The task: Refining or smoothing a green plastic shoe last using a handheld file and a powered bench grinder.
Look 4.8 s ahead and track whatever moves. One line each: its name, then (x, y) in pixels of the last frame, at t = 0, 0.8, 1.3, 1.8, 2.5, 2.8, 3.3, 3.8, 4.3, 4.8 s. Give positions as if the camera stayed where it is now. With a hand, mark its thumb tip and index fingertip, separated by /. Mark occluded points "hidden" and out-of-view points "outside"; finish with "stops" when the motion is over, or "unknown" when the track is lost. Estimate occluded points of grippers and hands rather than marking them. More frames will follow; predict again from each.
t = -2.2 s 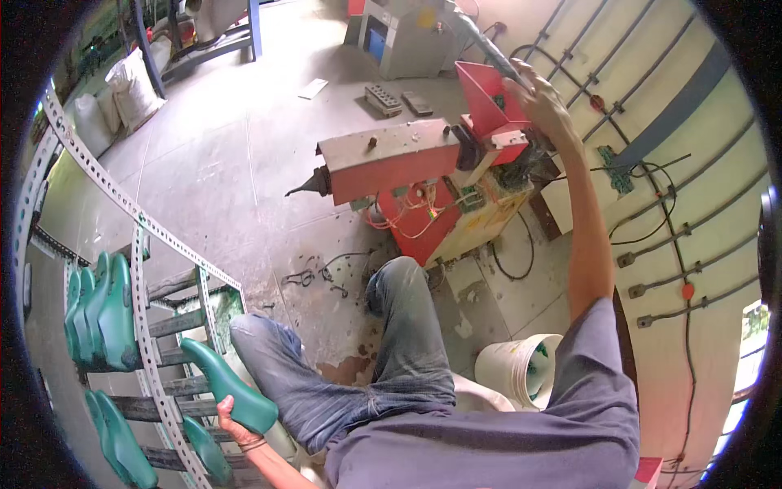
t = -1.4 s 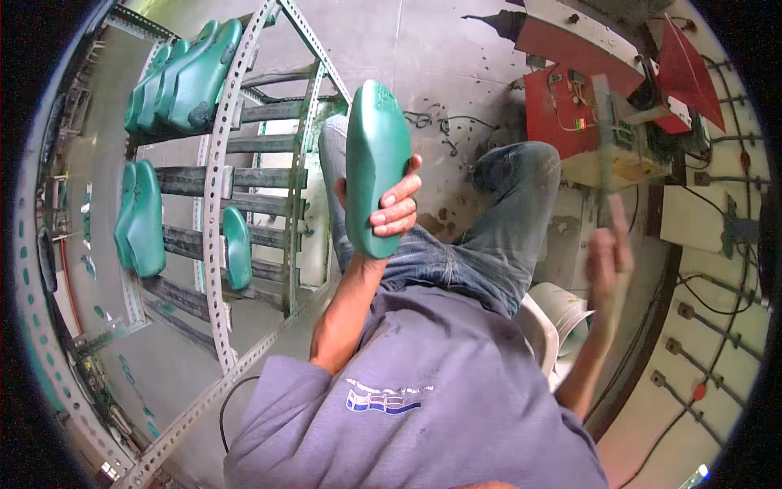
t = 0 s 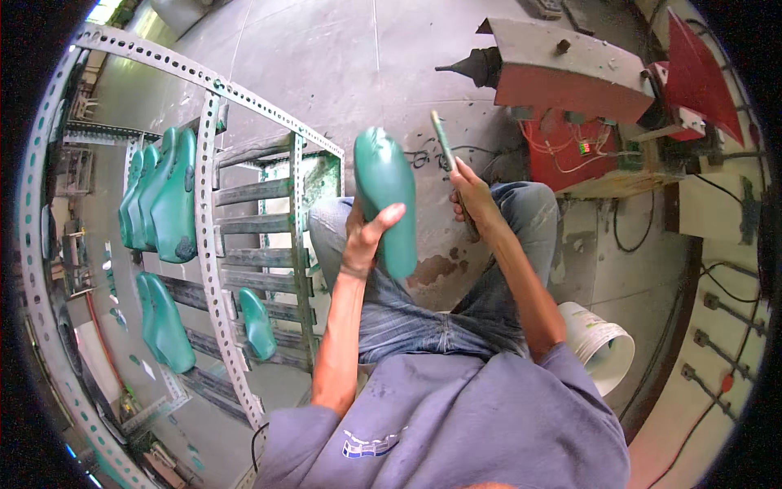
green plastic shoe last: (387, 198) (420, 123) (410, 120) (411, 121) (412, 121) (413, 123) (411, 124) (410, 124) (406, 121) (407, 132)
long flat metal file: (455, 172) (444, 180) (436, 170) stops
left hand: (397, 208)/(393, 189) (440, 129)/(418, 109) (427, 128)/(403, 96) (431, 130)/(404, 97) (434, 129)/(409, 101) (434, 134)/(410, 107) (433, 136)/(411, 110) (432, 135)/(408, 111) (428, 134)/(404, 105) (425, 146)/(405, 120)
right hand: (453, 174)/(453, 161) (437, 173)/(442, 153) (435, 172)/(441, 150) (432, 173)/(437, 151) (430, 174)/(436, 151) (428, 177)/(434, 154) stops

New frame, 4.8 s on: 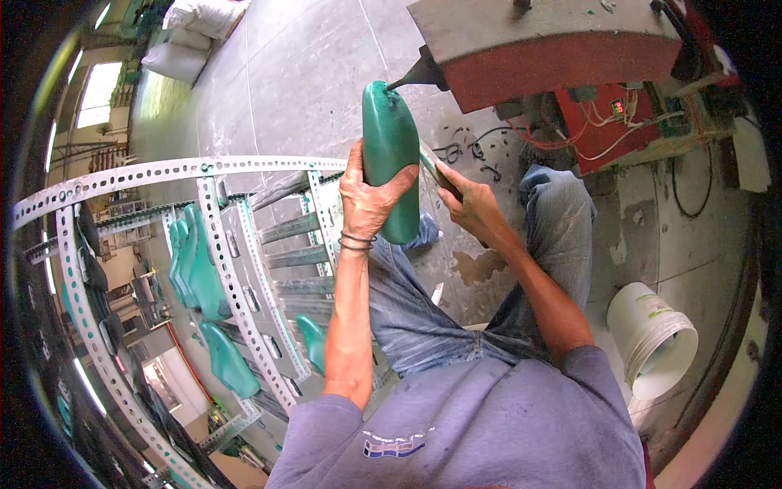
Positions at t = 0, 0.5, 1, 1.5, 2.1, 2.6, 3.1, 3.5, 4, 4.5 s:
right hand: (441, 191)/(440, 162) (441, 196)/(438, 168) (438, 195)/(436, 167) (440, 198)/(437, 170) (439, 198)/(435, 170) (438, 200)/(435, 172) (441, 200)/(435, 170) (445, 203)/(435, 178) stops

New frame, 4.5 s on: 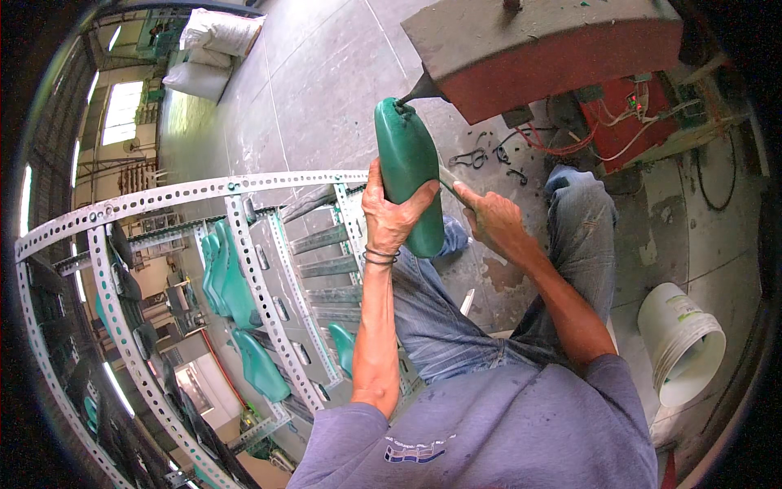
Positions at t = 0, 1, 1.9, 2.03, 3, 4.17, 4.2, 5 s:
green plastic shoe last: (411, 174) (408, 180) (388, 219) (389, 256) (414, 350) (425, 356) stops
long flat metal file: (463, 197) (464, 197) (479, 199) (469, 191) (400, 288) (406, 309) (409, 307) (424, 313)
left hand: (435, 185)/(406, 161) (434, 194)/(407, 167) (398, 248)/(392, 201) (396, 285)/(397, 247) (420, 378)/(414, 321) (426, 378)/(432, 327) stops
right hand: (472, 213)/(458, 184) (474, 211)/(459, 188) (488, 215)/(474, 196) (486, 212)/(477, 191) (469, 335)/(431, 311) (498, 346)/(451, 326) (501, 344)/(451, 326) (499, 340)/(454, 321)

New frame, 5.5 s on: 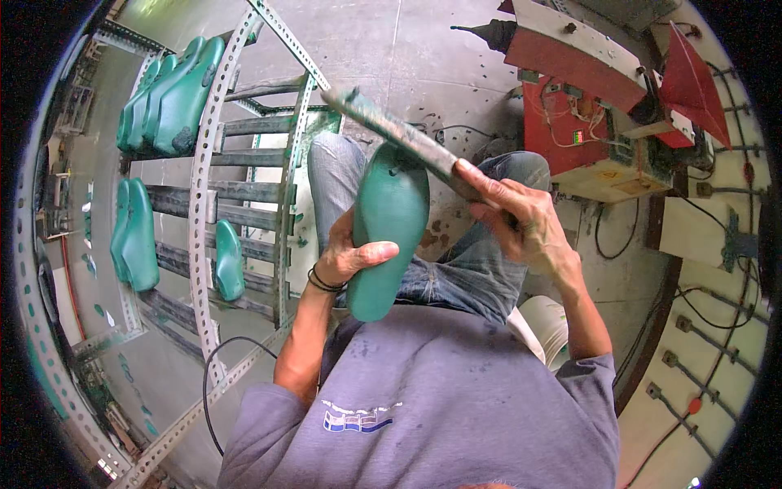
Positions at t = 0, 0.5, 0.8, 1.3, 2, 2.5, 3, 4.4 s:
green plastic shoe last: (389, 227) (387, 231) (389, 243) (403, 221) (407, 179) (401, 187) (390, 175) (403, 188)
long flat metal file: (428, 152) (423, 155) (451, 194) (456, 201) (460, 186) (485, 199) (459, 199) (470, 150)
left hand: (391, 249)/(396, 209) (391, 250)/(394, 210) (397, 262)/(396, 215) (418, 231)/(413, 211) (432, 210)/(412, 165) (358, 183)/(427, 199) (375, 168)/(413, 185) (399, 184)/(421, 200)
right hand: (479, 211)/(464, 165) (456, 224)/(459, 173) (477, 242)/(463, 195) (449, 234)/(444, 235) (453, 224)/(441, 226) (461, 234)/(448, 229) (445, 235)/(446, 219) (472, 146)/(465, 146)

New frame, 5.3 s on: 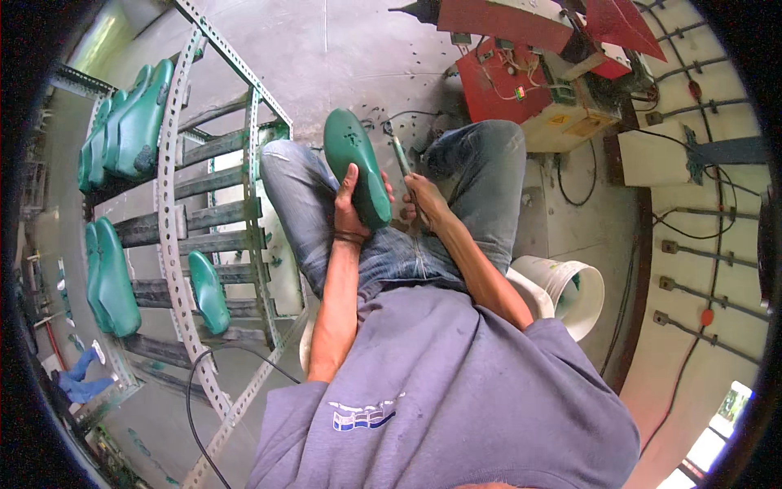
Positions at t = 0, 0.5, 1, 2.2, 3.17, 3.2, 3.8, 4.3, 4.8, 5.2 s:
green plastic shoe last: (357, 167) (349, 108) (339, 45) (360, 28) (357, 29) (357, 29) (356, 33) stops
long flat metal file: (407, 174) (391, 143) (363, 122) (358, 120) stops
left hand: (349, 165)/(378, 171) (334, 108)/(368, 117) (337, 40)/(335, 39) (369, 39)/(347, 4) (365, 38)/(343, 5) (365, 38)/(344, 5) (365, 40)/(343, 9) (364, 39)/(345, 12) (358, 40)/(342, 22) (363, 40)/(349, 22)
right hand: (406, 177)/(402, 178) (389, 151)/(390, 146) (370, 138)/(371, 117) (365, 140)/(362, 121) stops

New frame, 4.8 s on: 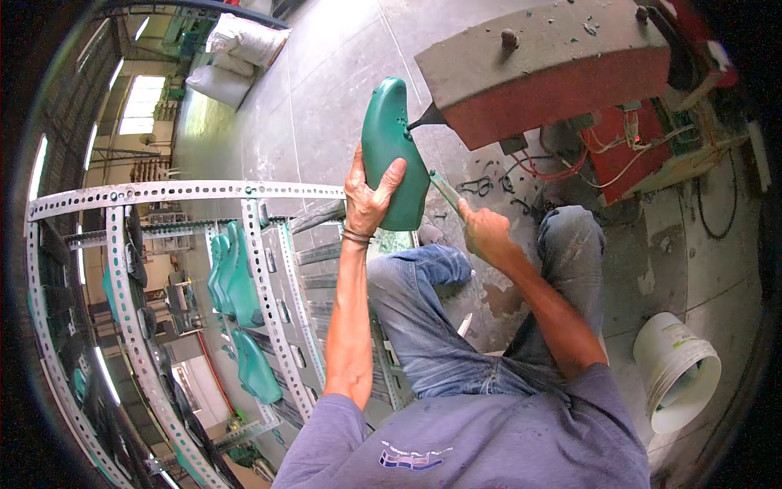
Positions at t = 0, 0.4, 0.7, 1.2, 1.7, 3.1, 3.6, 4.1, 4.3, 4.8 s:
left hand: (402, 163)/(380, 137) (406, 163)/(386, 136) (408, 164)/(386, 139) (407, 163)/(390, 147) (410, 166)/(389, 149) (382, 168)/(419, 165) (383, 175)/(401, 168) (375, 171)/(414, 169) (385, 163)/(424, 163) (387, 158)/(417, 157)

